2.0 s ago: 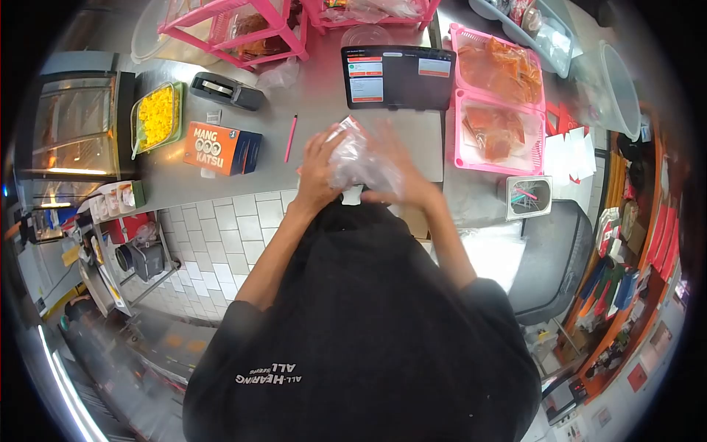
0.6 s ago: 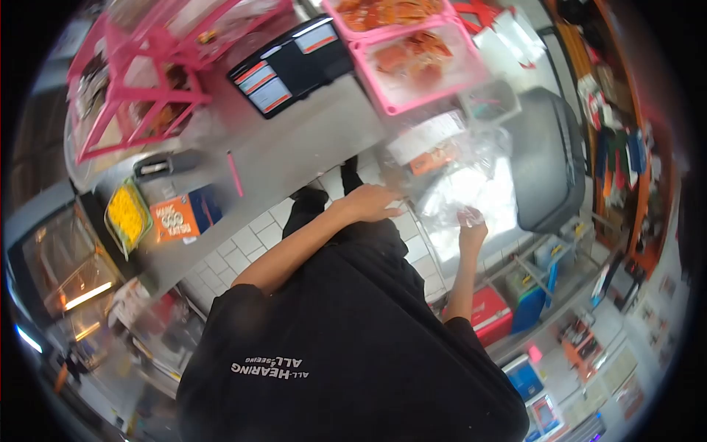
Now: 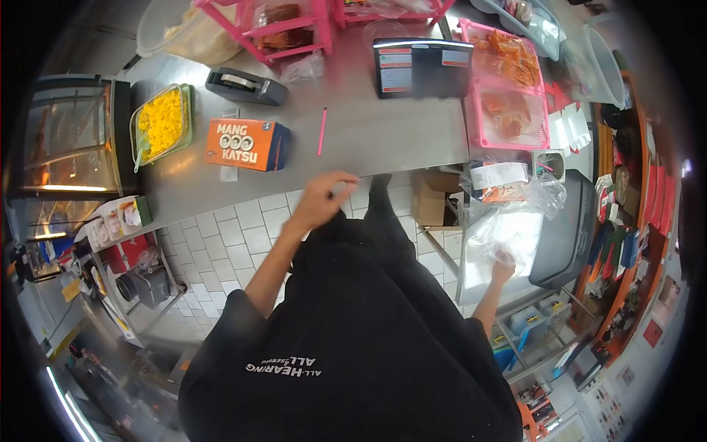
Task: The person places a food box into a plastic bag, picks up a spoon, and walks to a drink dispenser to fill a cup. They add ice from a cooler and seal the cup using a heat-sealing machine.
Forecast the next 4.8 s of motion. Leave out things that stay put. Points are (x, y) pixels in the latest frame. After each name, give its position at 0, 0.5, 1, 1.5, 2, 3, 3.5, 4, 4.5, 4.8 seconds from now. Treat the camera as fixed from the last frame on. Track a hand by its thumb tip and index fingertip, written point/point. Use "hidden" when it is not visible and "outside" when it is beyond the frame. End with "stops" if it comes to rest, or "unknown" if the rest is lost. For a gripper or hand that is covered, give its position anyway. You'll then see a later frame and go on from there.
orange Mang Katsu food box stack: (246, 145) (251, 139) (267, 129) (260, 132) stops
clear plastic bag: (499, 239) (508, 235) (516, 273) (351, 252) (320, 229) (277, 225) (406, 226) (443, 245) (436, 244) (420, 242)
left hand: (352, 188)/(353, 181) (209, 157)/(221, 153) (240, 158)/(218, 148) (293, 284)/(306, 274) (255, 244)/(261, 235) (256, 221)/(257, 213) (375, 192)/(386, 181) (390, 163)/(400, 147) (461, 180)/(457, 170) (367, 216)/(371, 209)
right hand: (500, 250)/(500, 251) (503, 251)/(504, 253) (551, 267)/(547, 267) (440, 220)/(442, 218) (432, 199)/(434, 180) (313, 230)/(317, 232) (441, 266)/(448, 267) (488, 299)/(494, 307) (515, 257)/(531, 253) (435, 273)/(443, 265)

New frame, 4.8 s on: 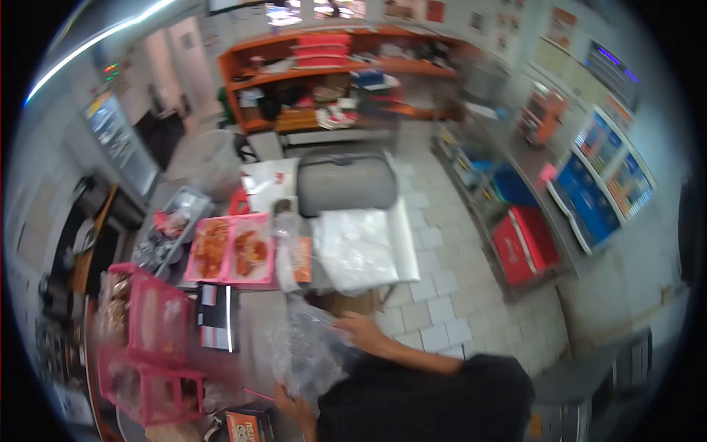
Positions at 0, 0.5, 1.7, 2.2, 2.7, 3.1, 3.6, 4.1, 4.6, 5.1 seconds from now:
orange Mang Katsu food box stack: (249, 427) (249, 427) (249, 427) (250, 432) (231, 431) (246, 360) (252, 372) stops
clear plastic bag: (309, 348) (280, 374) (261, 354) (250, 354) stops
left hand: (286, 384)/(285, 380) (267, 400)/(263, 402) (270, 370)/(247, 360) outside outside (245, 378)/(250, 383) (250, 385)/(250, 391) (252, 387)/(252, 395) (250, 385)/(252, 393) (253, 421)/(256, 426)
right hand: (339, 333)/(332, 327) (294, 337)/(290, 327) (266, 341)/(247, 346) (234, 414)/(238, 404) (216, 417)/(219, 408) (224, 346)/(228, 332) (181, 281)/(180, 277) (149, 236)/(152, 232) (163, 222)/(164, 222) (158, 249)/(165, 243)

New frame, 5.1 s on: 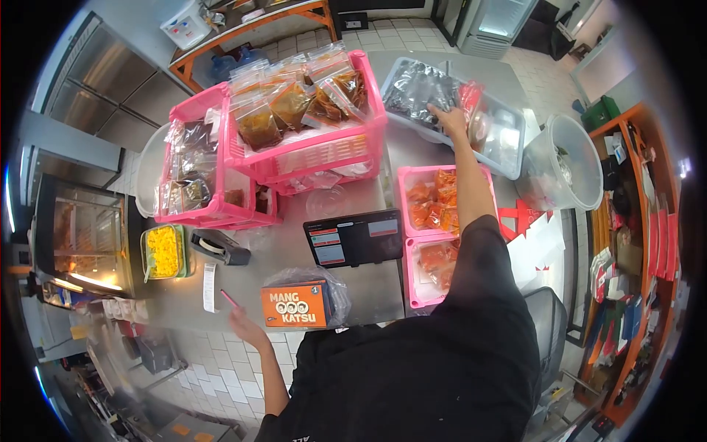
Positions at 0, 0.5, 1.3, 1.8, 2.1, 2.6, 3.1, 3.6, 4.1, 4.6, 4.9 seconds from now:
orange Mang Katsu food box stack: (295, 305) (295, 305) (295, 305) (295, 305) (295, 305) (295, 305) (295, 305) (287, 331) (301, 316) stops
clear plastic bag: (318, 295) (318, 295) (294, 300) (291, 296) (302, 290) (313, 295) (308, 314) (277, 334) (286, 319) (295, 316) (295, 317)
wrapped black plastic spoon: hidden (467, 88) (285, 267) hidden hidden hidden hidden hidden hidden hidden hidden
left hand: (239, 312)/(236, 308) (243, 291)/(235, 287) (287, 284)/(288, 284) (275, 294)/(276, 294) (294, 283)/(289, 273) (275, 315)/(264, 297) (251, 323)/(257, 323) (224, 350)/(232, 344) (214, 325)/(224, 330) (224, 324)/(235, 330) (226, 324)/(236, 329)
right hand: (430, 108)/(442, 115) (460, 102)/(463, 104) (279, 290)/(281, 293) (308, 290)/(310, 284) (303, 291)/(304, 288) (339, 280)/(344, 282) (340, 315)/(345, 314) (296, 347)/(291, 340) (457, 163)/(458, 163) (454, 122)/(463, 100) (469, 134)/(476, 109)

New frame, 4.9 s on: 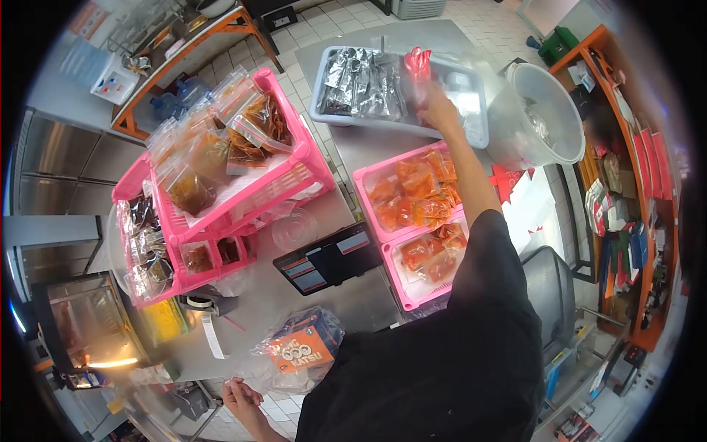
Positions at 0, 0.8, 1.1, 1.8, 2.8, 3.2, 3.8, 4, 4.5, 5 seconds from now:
blue storage bin lid: hidden hidden hidden hidden (558, 378) (558, 378) (552, 381) (555, 383) (560, 386) (543, 384)
left hand: (231, 382)/(241, 383) (231, 380)/(242, 379) (231, 375)/(236, 371) outside/(367, 440) (483, 396)/(478, 393) (541, 361)/(538, 358) (548, 354)/(544, 354) (553, 347)/(550, 348) stops
right hand: (422, 112)/(422, 82) (417, 102)/(431, 89) (446, 165)/(456, 155) (371, 434)/(375, 427) (461, 425)/(460, 423) (510, 403)/(506, 400) (544, 381)/(541, 379) (549, 393)/(545, 396) (563, 397)/(560, 398) (538, 399)/(534, 396)

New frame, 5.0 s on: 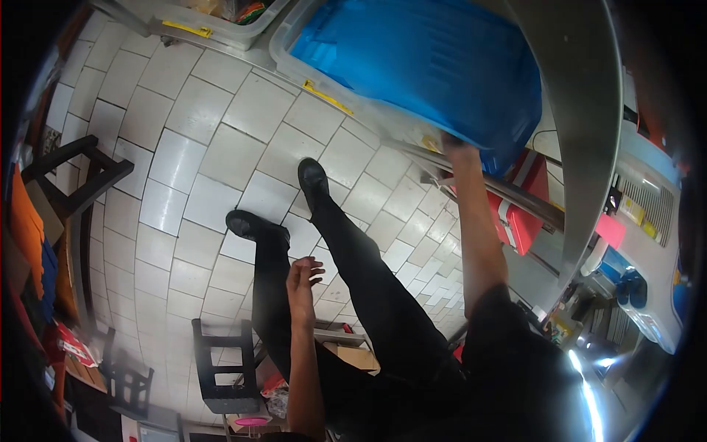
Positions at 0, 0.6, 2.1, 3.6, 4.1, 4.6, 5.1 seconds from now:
blue storage bin lid: (418, 64) (406, 58) (353, 24) (353, 24) hidden hidden hidden
left hand: (306, 262)/(315, 262) (298, 255)/(306, 255) (231, 205)/(244, 204) (311, 365)/(316, 346) (435, 347)/(433, 334) (408, 407)/(402, 400) (466, 374)/(462, 369)
right hand: (476, 111)/(459, 106) (536, 128)/(526, 119) (223, 4)/outside (266, 279)/(259, 265) (326, 302)/(309, 290) (365, 413)/(356, 400) (453, 415)/(450, 410)

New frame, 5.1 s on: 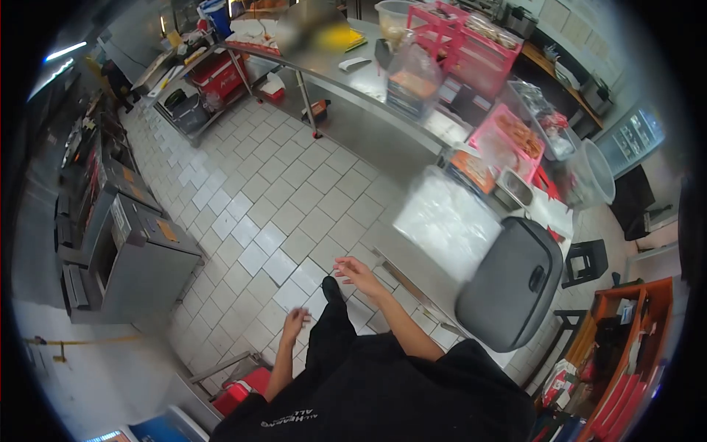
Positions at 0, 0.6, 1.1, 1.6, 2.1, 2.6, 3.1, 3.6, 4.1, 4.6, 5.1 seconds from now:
bunch of wrapped black cutlery: hidden (534, 99) (534, 99) (534, 99) (537, 102) (534, 107) (538, 102) (538, 102) (535, 104) (538, 106) (539, 113)
left hand: (304, 309)/(307, 311) (318, 171)/(318, 175) (380, 81)/(385, 89) (532, 86)/(532, 89) (532, 93)/(527, 87) (527, 109)/(519, 88) (529, 107)/(530, 89) (531, 105)/(536, 93) (522, 104)/(521, 89) (532, 99)/(535, 91) (540, 130)/(534, 114)
right hand: (342, 267)/(338, 262) (371, 170)/(368, 170) (490, 76)/(490, 77) (543, 100)/(551, 102) (528, 109)/(542, 108) (537, 114)/(544, 114) (536, 108)/(548, 110) (536, 112)/(544, 114) (528, 111)/(545, 109) (549, 116)/(552, 122) (551, 114)/(552, 120)

